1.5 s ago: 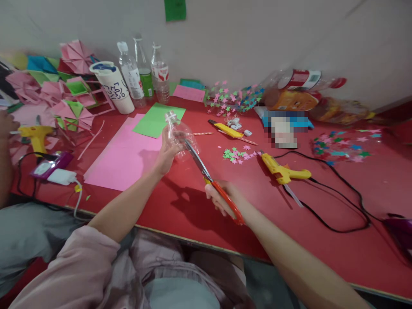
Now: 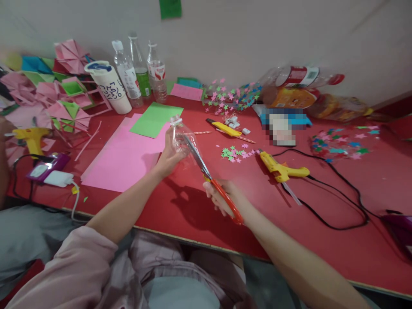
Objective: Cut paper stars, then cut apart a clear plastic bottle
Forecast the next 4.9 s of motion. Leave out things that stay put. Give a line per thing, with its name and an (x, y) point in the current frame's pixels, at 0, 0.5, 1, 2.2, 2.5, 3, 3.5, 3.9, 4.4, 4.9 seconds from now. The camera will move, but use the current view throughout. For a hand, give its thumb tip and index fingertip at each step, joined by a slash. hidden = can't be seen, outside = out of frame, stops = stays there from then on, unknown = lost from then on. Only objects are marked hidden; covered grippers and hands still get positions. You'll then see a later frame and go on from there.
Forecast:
clear plastic bottle top section: (182, 140) (184, 142) (183, 141) (184, 144) (180, 139) (174, 137) (174, 137) (170, 137) stops
left hand: (188, 152)/(179, 126) (192, 155)/(181, 126) (191, 155)/(180, 126) (192, 157)/(182, 127) (185, 149)/(176, 124) (175, 137)/(171, 123) (175, 137)/(171, 123) (171, 138)/(168, 121) (170, 129)/(165, 119) (171, 131)/(168, 121)
right hand: (200, 180)/(211, 195) (203, 178)/(211, 193) (202, 178)/(212, 195) (202, 178)/(215, 194) (203, 178)/(211, 196) (201, 178)/(214, 191) (200, 180)/(213, 191) (200, 186)/(216, 193) (200, 190)/(221, 194) (200, 187)/(212, 197)

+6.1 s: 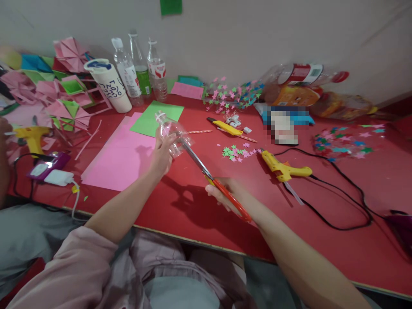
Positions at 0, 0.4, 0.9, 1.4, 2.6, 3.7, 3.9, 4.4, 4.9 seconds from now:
clear plastic bottle top section: (172, 134) (172, 135) (172, 134) (173, 135) (175, 135) (180, 138) (180, 139) (180, 138) (183, 140)
left hand: (176, 133)/(169, 121) (177, 134)/(168, 122) (176, 133)/(166, 120) (178, 135)/(165, 119) (181, 138)/(170, 123) (188, 143)/(177, 124) (189, 144)/(177, 124) (188, 145)/(177, 125) (191, 148)/(179, 126)
right hand: (201, 186)/(213, 196) (202, 184)/(214, 195) (206, 184)/(214, 195) (201, 186)/(213, 196) (199, 183)/(214, 194) (201, 179)/(213, 193) (202, 178)/(213, 193) (200, 180)/(215, 193) (202, 177)/(215, 192)

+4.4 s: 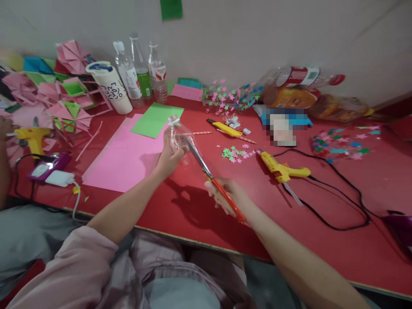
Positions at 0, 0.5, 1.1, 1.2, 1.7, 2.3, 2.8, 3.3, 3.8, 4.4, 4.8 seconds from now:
clear plastic bottle top section: (180, 139) (183, 142) (184, 143) (185, 143) (184, 143) (183, 144) (192, 146) (201, 152) (202, 143) (200, 152) (203, 156)
scissors with red and yellow handles: (210, 176) (211, 176) (212, 174) (212, 174) (212, 175) (214, 174) (226, 162) (225, 159) (226, 150) (222, 158) (225, 157)
left hand: (188, 146)/(178, 126) (192, 149)/(179, 127) (193, 152)/(181, 128) (193, 152)/(181, 129) (192, 151)/(179, 126) (194, 151)/(180, 129) (193, 146)/(186, 129) (196, 150)/(201, 138) (202, 143)/(203, 133) (201, 154)/(196, 143) (206, 157)/(198, 148)
right hand: (200, 181)/(215, 193) (202, 178)/(215, 192) (203, 178)/(213, 192) (203, 178)/(213, 193) (202, 180)/(217, 193) (205, 178)/(214, 193) (213, 166)/(222, 180) (210, 163)/(222, 174) (210, 152)/(221, 161) (211, 163)/(220, 172) (212, 166)/(223, 172)

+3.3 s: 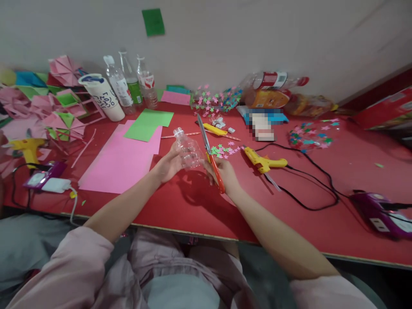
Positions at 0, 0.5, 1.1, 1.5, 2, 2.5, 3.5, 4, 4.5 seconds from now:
clear plastic bottle top section: (189, 150) (189, 142) (188, 150) (191, 154) (190, 154) (188, 155) (153, 135) (160, 138) (159, 137)
scissors with red and yellow handles: (210, 154) (210, 146) (208, 154) (210, 153) (200, 160) (197, 161) (197, 171) (194, 173) (194, 173)
left hand: (183, 148)/(188, 138) (189, 141)/(190, 133) (189, 151)/(185, 143) (194, 155)/(187, 147) (194, 152)/(192, 146) (193, 152)/(189, 147) (151, 125)/(153, 128) (159, 130)/(159, 132) (157, 129)/(156, 130)
right hand: (196, 159)/(209, 169) (196, 149)/(208, 157) (198, 159)/(208, 167) (199, 161)/(209, 167) (198, 169)/(208, 172) (191, 168)/(204, 173) (188, 183)/(206, 185) (186, 184)/(199, 189) (185, 183)/(199, 189)

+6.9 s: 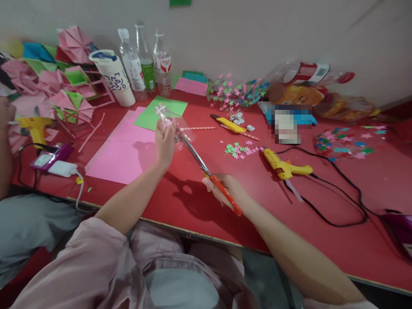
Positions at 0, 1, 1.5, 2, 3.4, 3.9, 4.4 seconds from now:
clear plastic bottle top section: (174, 127) (176, 129) (178, 130) (180, 132) (183, 135) (186, 136) (187, 136)
left hand: (175, 120)/(170, 120) (178, 122)/(172, 120) (182, 124)/(176, 122) (183, 126)/(178, 122) (186, 132)/(179, 119) (191, 136)/(182, 124) (192, 140)/(183, 122)
right hand: (198, 180)/(211, 191) (197, 179)/(213, 190) (199, 179)/(212, 189) (199, 179)/(211, 189) (199, 175)/(213, 187) (200, 175)/(213, 187) (204, 170)/(214, 185)

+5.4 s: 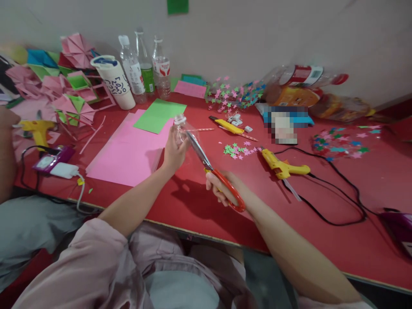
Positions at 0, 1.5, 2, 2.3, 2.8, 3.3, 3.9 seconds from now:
clear plastic bottle top section: (183, 136) (185, 138) (168, 131) stops
left hand: (188, 135)/(181, 125) (186, 133)/(186, 132) (170, 120)/(170, 127) (168, 122)/(170, 127) (169, 122)/(170, 127) (172, 123)/(171, 128) (173, 124)/(171, 129)
right hand: (202, 171)/(210, 187) (202, 169)/(215, 182) (199, 183)/(219, 187) (198, 187)/(218, 190) (198, 184)/(211, 191) stops

